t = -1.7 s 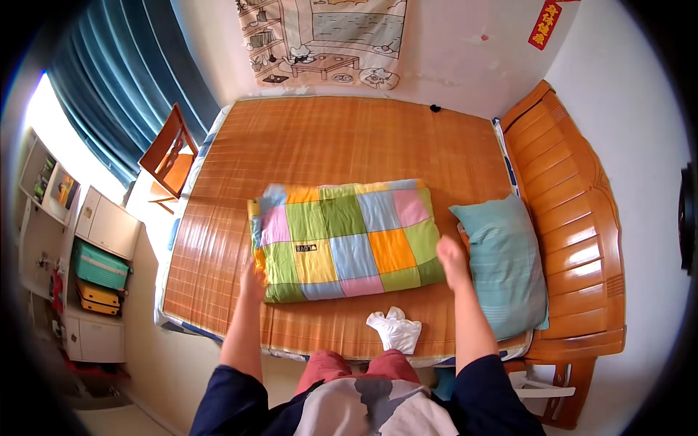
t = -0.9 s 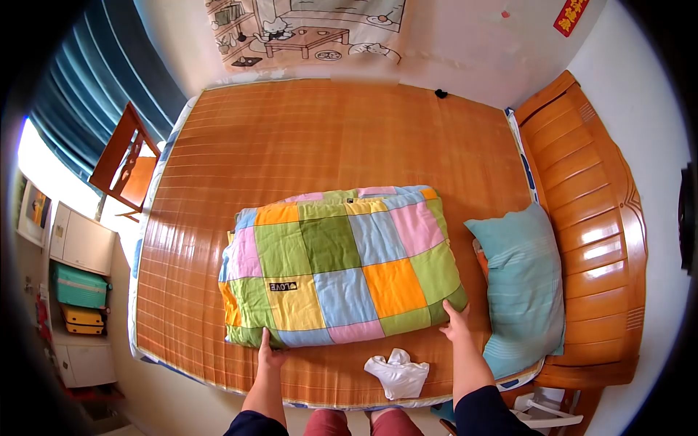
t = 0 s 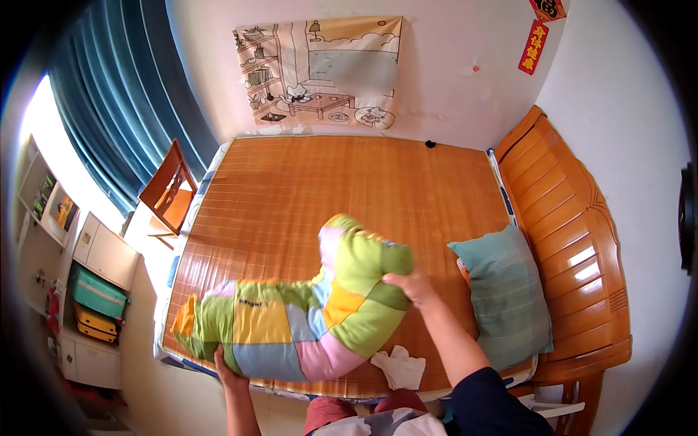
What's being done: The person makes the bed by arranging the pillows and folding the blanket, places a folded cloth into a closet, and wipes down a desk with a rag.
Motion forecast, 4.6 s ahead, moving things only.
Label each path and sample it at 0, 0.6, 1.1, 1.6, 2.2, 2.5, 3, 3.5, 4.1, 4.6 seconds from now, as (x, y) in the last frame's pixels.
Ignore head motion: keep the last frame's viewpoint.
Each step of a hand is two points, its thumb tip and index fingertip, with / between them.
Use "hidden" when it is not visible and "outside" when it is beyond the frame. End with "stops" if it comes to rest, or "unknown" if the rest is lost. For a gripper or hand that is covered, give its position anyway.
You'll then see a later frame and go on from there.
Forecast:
colorful patchwork quilt: (305, 318) (353, 279) (466, 194) (466, 194) (466, 194) (466, 194) (466, 194) (466, 194) (478, 194) (474, 195)
white cloth: (400, 368) (400, 368) (400, 368) (400, 368) (394, 366) (380, 367) (390, 321) (402, 288) stops
left hand: (217, 348)/(228, 337) (315, 371)/(330, 364) (520, 278)/(524, 279) (378, 355)/(375, 356) (371, 384)/(367, 383) (376, 391)/(364, 374) (397, 322)/(387, 316) (407, 293)/(393, 281) stops
right hand: (387, 279)/(386, 260) (407, 214)/(409, 209) (550, 178)/(550, 171) (490, 294)/(490, 290) (409, 371)/(418, 357) (391, 375)/(393, 367) (444, 318)/(444, 313) (470, 231)/(470, 216) (504, 221)/(499, 219) (477, 233)/(475, 226)

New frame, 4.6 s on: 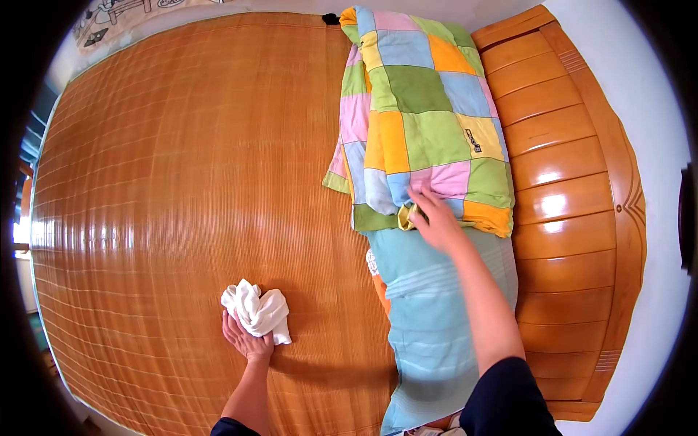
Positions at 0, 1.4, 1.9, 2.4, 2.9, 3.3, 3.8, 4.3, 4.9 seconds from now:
white cloth: (258, 311) outside hidden hidden hidden hidden hidden hidden hidden
left hand: (265, 323)/(235, 308) outside unknown
right hand: (418, 212)/(413, 192) outside unknown

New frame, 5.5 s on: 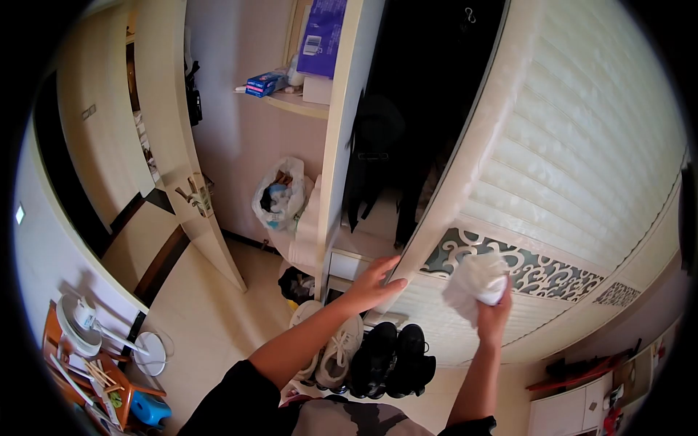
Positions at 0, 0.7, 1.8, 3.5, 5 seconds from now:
white cloth: (477, 284) (357, 258) (366, 193) hidden hidden
left hand: (405, 286)/(396, 254) (342, 248)/(332, 232) (331, 219)/(325, 197) unknown
right hand: (478, 293)/(494, 271) (360, 265)/(376, 248) (357, 202)/(367, 184) unknown

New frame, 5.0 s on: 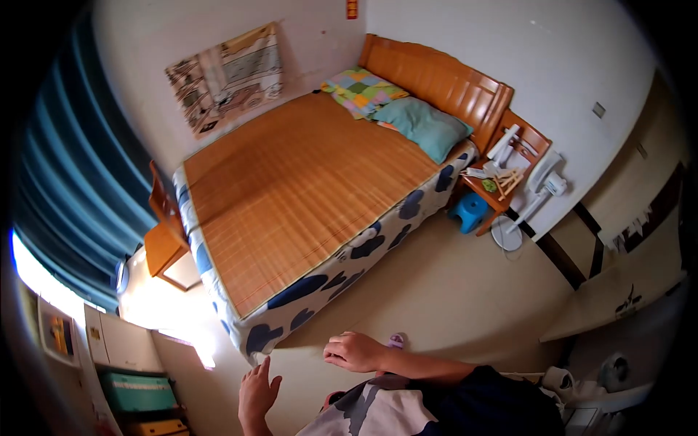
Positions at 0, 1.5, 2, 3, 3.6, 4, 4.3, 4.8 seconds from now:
green rag: (490, 185) (490, 185) (490, 185) (477, 201) (458, 222) (432, 295) (370, 325) (273, 399)
left hand: (280, 381)/(266, 360) (443, 178)/(443, 177) (477, 186)/(474, 186) (484, 187)/(479, 186) (466, 220)/(435, 222) (431, 290)/(409, 298) (375, 327)/(355, 331) (281, 401)/(268, 408)
right hand: (329, 360)/(331, 357) (490, 167)/(490, 164) (491, 180)/(490, 179) (479, 202)/(475, 198) (472, 222)/(453, 213) (433, 289)/(422, 295) (373, 311)/(350, 320) (268, 376)/(256, 385)

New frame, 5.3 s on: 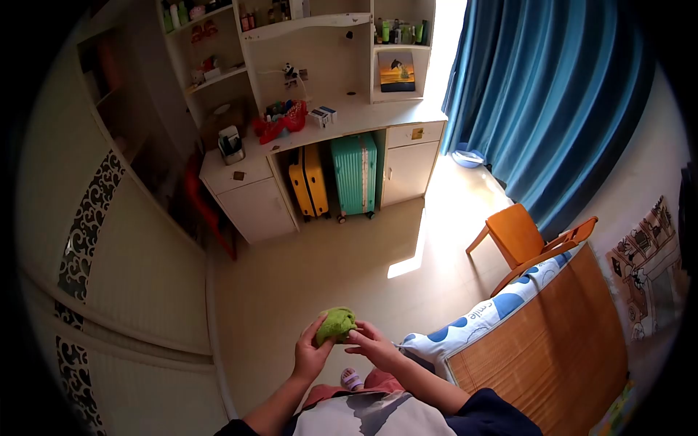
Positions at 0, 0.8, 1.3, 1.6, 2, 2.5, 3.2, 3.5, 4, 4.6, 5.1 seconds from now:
green rag: (335, 326) (346, 152) (364, 114) (362, 101) (351, 109) (407, 93) (406, 89) (399, 84) (403, 84) (367, 100) (338, 97)
left hand: (334, 339)/(326, 318) (345, 175)/(335, 158) (344, 131)/(343, 125) (339, 124)/(339, 121) (334, 131)/(331, 130) (342, 139)/(336, 134) (341, 138)/(334, 134) (342, 136)/(335, 133) (343, 134)/(335, 132) (344, 133)/(335, 131) (334, 132)/(333, 130)
right hand: (353, 333)/(347, 326) (347, 161)/(346, 159) (365, 124)/(373, 119) (363, 110)/(371, 102) (354, 123)/(351, 115) (407, 102)/(410, 99) (408, 96)/(409, 92) (397, 93)/(398, 89) (402, 92)/(402, 90) (375, 115)/(369, 110) (342, 111)/(338, 108)

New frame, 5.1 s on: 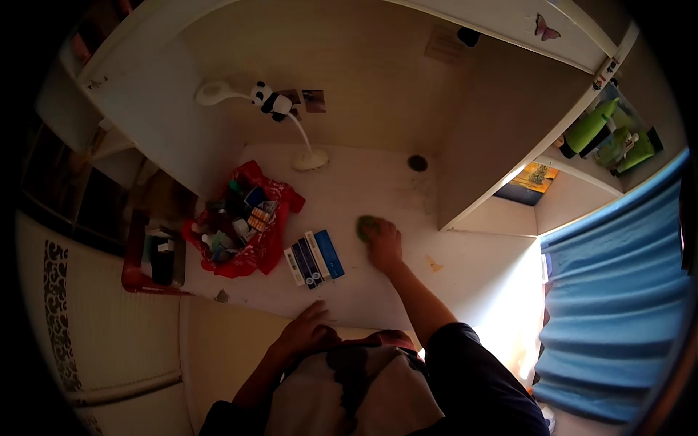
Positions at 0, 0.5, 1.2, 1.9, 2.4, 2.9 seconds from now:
green rag: (369, 228) (429, 291) (454, 312) (407, 317) (455, 328) (473, 342)
left hand: (322, 329)/(326, 311) (288, 317)/(297, 307) (294, 315)/(301, 308) (299, 313)/(303, 305) (379, 358)/(390, 341) (494, 384)/(510, 375)
right hand: (373, 243)/(366, 228) (426, 302)/(433, 290) (443, 317)/(454, 306) (392, 321)/(395, 307) (422, 326)/(436, 306) (507, 379)/(510, 372)

